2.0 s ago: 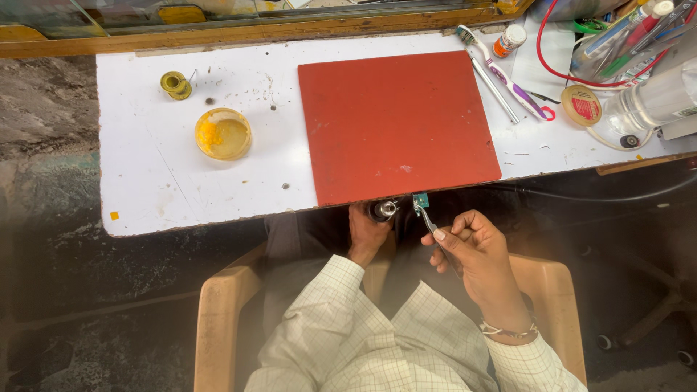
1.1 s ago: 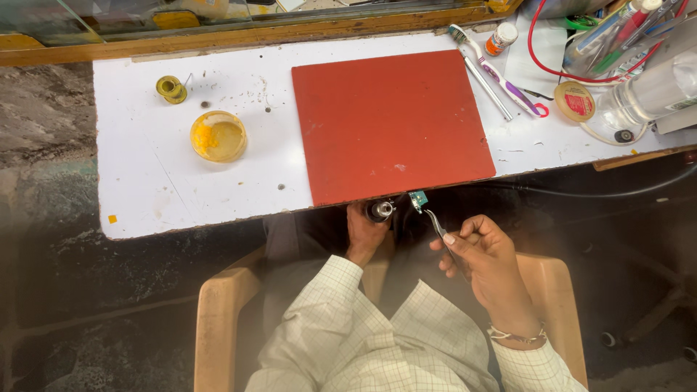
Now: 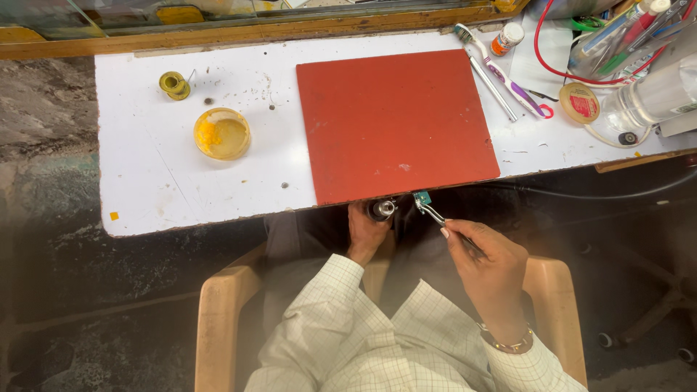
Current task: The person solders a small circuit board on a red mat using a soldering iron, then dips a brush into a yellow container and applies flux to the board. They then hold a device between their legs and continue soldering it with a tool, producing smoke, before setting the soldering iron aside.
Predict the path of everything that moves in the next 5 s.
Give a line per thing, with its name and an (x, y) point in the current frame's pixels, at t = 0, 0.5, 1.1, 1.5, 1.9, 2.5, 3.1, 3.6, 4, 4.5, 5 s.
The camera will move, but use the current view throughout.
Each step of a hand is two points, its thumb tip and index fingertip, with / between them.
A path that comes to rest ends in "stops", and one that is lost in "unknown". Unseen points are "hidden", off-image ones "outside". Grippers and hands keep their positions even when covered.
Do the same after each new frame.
curved metal tweezers: (448, 225) (457, 227) (450, 228) (462, 230) (429, 261) (415, 259) (411, 255) stops
black hot air soldering gun with metal nozzle: (381, 209) (397, 209) stops
left hand: (394, 204)/(385, 189) (404, 207)/(393, 188) (407, 211)/(393, 188) (405, 208)/(393, 188) (404, 208)/(391, 187) (405, 210)/(392, 188) stops
right hand: (449, 231)/(451, 220) (460, 232)/(464, 222) (454, 237)/(458, 225) (464, 238)/(462, 223) (433, 259)/(429, 245) (422, 251)/(413, 247) (419, 246)/(411, 242) stops

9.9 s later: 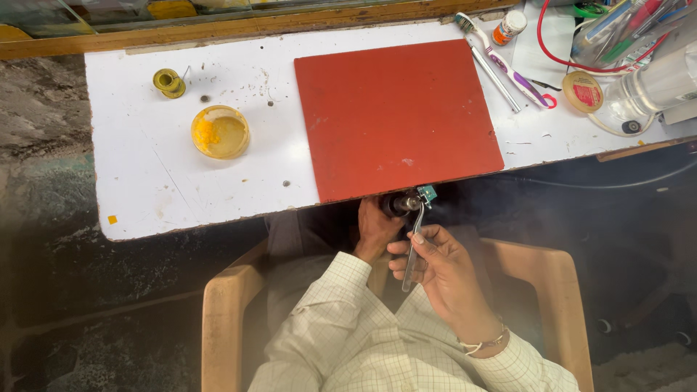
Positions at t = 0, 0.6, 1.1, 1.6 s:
curved metal tweezers: (414, 247) (444, 251) (426, 240) hidden
black hot air soldering gun with metal nozzle: (401, 204) (399, 217) (380, 245) outside
left hand: (406, 210)/(390, 182) (409, 214)/(395, 193) (421, 221)/(412, 233) (583, 198)/(564, 150)
right hand: (420, 237)/(415, 238) (448, 247)/(443, 243) (405, 242)/(419, 222) (623, 144)/(647, 125)

